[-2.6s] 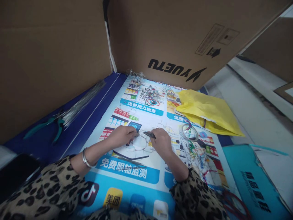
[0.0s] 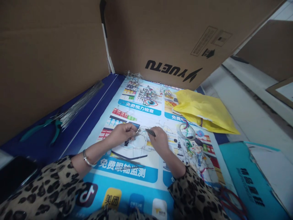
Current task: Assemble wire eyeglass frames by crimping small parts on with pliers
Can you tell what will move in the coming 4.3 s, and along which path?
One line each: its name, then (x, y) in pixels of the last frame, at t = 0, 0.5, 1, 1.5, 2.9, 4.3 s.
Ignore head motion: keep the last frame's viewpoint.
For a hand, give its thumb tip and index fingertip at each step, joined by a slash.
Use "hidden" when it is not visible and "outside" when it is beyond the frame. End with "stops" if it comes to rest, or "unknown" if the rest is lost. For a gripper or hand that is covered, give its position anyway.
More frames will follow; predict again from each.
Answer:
needle-nose pliers with yellow handles: (152, 133) (152, 133) (152, 134) (152, 134) (149, 141) (150, 134)
thin wire eyeglass frame: (141, 130) (141, 131) (142, 129) (142, 130) (141, 137) (139, 130)
left hand: (137, 133)/(136, 134) (136, 133)/(137, 133) (136, 131)/(137, 130) (135, 131)/(137, 131) (142, 138)/(143, 138) (135, 128)/(134, 126)
right hand: (149, 132)/(148, 134) (149, 132)/(148, 134) (148, 132)/(148, 135) (148, 133)/(148, 135) (144, 140)/(143, 142) (148, 135)/(147, 135)

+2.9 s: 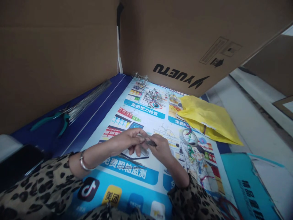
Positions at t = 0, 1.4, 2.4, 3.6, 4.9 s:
needle-nose pliers with yellow handles: (152, 143) (153, 136) (149, 139) (151, 138) (157, 136)
thin wire eyeglass frame: (145, 138) (144, 131) (140, 135) (142, 134) (144, 138)
left hand: (148, 139)/(148, 139) (141, 129)/(139, 127) (142, 137)/(144, 135) (139, 129)/(138, 133) (142, 134)/(139, 138)
right hand: (148, 141)/(146, 143) (152, 137)/(151, 137) (152, 141)/(150, 140) (153, 140)/(151, 136) (145, 137)/(144, 139)

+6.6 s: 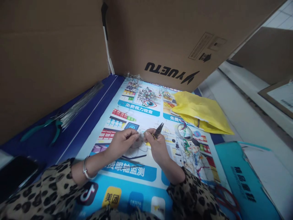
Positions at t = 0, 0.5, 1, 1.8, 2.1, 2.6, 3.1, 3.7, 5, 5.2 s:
needle-nose pliers with yellow handles: (157, 133) (154, 132) (146, 137) (165, 126) (161, 125) (171, 123) (180, 135) (164, 152) (162, 166) (159, 167)
left hand: (138, 135)/(138, 139) (135, 128)/(134, 133) (138, 133)/(137, 138) (126, 124)/(126, 129) (126, 125)/(126, 129) (126, 128)/(127, 131) (122, 133)/(123, 136) (122, 163)/(123, 160) (111, 155)/(115, 146) (113, 156)/(118, 146)
right hand: (146, 132)/(146, 136) (147, 132)/(148, 135) (143, 137)/(146, 140) (163, 129)/(167, 130) (161, 127)/(165, 127) (171, 125)/(175, 124) (180, 138)/(185, 137) (165, 155)/(167, 154) (148, 165)/(149, 161) (148, 163)/(148, 162)

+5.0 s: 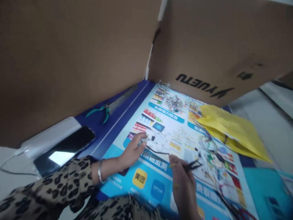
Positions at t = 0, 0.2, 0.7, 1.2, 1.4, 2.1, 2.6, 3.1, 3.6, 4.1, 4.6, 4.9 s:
needle-nose pliers with yellow handles: (189, 167) (186, 167) (186, 168) (189, 165) (189, 164) (169, 166) (165, 166) (170, 164) (184, 135) (179, 127) (186, 126) (186, 125)
thin wire eyeglass frame: hidden hidden hidden hidden hidden hidden hidden hidden (172, 135) (171, 126) stops
left hand: (146, 143)/(148, 138) (148, 145)/(150, 139) (149, 147)/(150, 142) (149, 149)/(149, 150) (149, 150)/(148, 152) (148, 153)/(148, 156) (149, 154)/(149, 157) (151, 155)/(154, 155) (167, 128)/(167, 129) (163, 122)/(164, 125) (173, 124)/(171, 125) (173, 124)/(171, 125)
right hand: (175, 162)/(174, 160) (175, 160)/(175, 160) (178, 162)/(176, 162) (181, 161)/(179, 162) (181, 160)/(179, 161) (164, 164)/(165, 166) (164, 167)/(163, 168) (167, 164)/(167, 166) (179, 139)/(176, 138) (176, 131)/(174, 131) (176, 128)/(177, 127) (175, 128)/(177, 127)

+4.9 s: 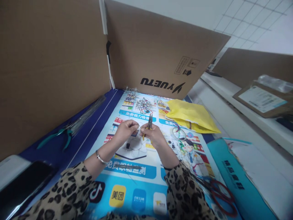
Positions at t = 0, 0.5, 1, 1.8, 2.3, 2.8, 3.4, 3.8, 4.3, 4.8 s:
needle-nose pliers with yellow handles: (150, 124) (149, 125) (149, 124) (144, 128) (143, 129) (143, 129) (143, 131) (146, 128) (139, 132) (139, 132)
thin wire eyeglass frame: (140, 129) (140, 130) (140, 129) (135, 124) (137, 127) (137, 127) (136, 127) (136, 124) (136, 129) (136, 129)
left hand: (140, 126)/(138, 127) (140, 126)/(138, 126) (140, 125)/(140, 126) (132, 118)/(129, 121) (133, 120)/(131, 123) (133, 121)/(131, 123) (137, 121)/(133, 124) (133, 119)/(129, 123) (135, 123)/(131, 124) (136, 123)/(133, 124)
right hand: (141, 129)/(144, 128) (140, 130)/(143, 129) (140, 129)/(143, 129) (146, 126)/(146, 123) (145, 127)/(146, 125) (144, 128)/(147, 127) (144, 132)/(146, 133) (146, 128)/(147, 128) stops

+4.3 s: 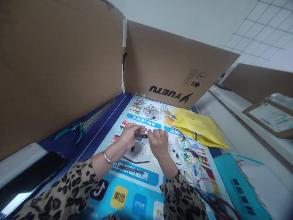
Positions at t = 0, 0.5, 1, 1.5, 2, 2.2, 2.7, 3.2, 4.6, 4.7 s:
needle-nose pliers with yellow handles: (145, 136) (145, 136) (145, 136) (145, 136) (145, 137) (144, 137) (147, 142) (153, 142) (158, 144) (158, 145)
thin wire eyeglass frame: (142, 133) (142, 133) (143, 133) (143, 134) (144, 133) (143, 133) (143, 137) (145, 137) (148, 141) (148, 142)
left hand: (142, 126)/(139, 128) (143, 127)/(141, 128) (142, 127)/(142, 128) (142, 128)/(142, 129) (143, 128)/(140, 130) (144, 128)/(141, 130) (144, 131)/(144, 134) (143, 135)/(143, 138) (143, 138)/(143, 140) (143, 140)/(143, 141)
right hand: (150, 133)/(149, 131) (150, 133)/(149, 132) (150, 133)/(149, 132) (149, 134)/(149, 133) (149, 135)/(149, 137) (147, 139)/(147, 140) (145, 145)/(148, 146) (150, 143)/(152, 145) (160, 145)/(158, 144) (162, 146)/(160, 146)

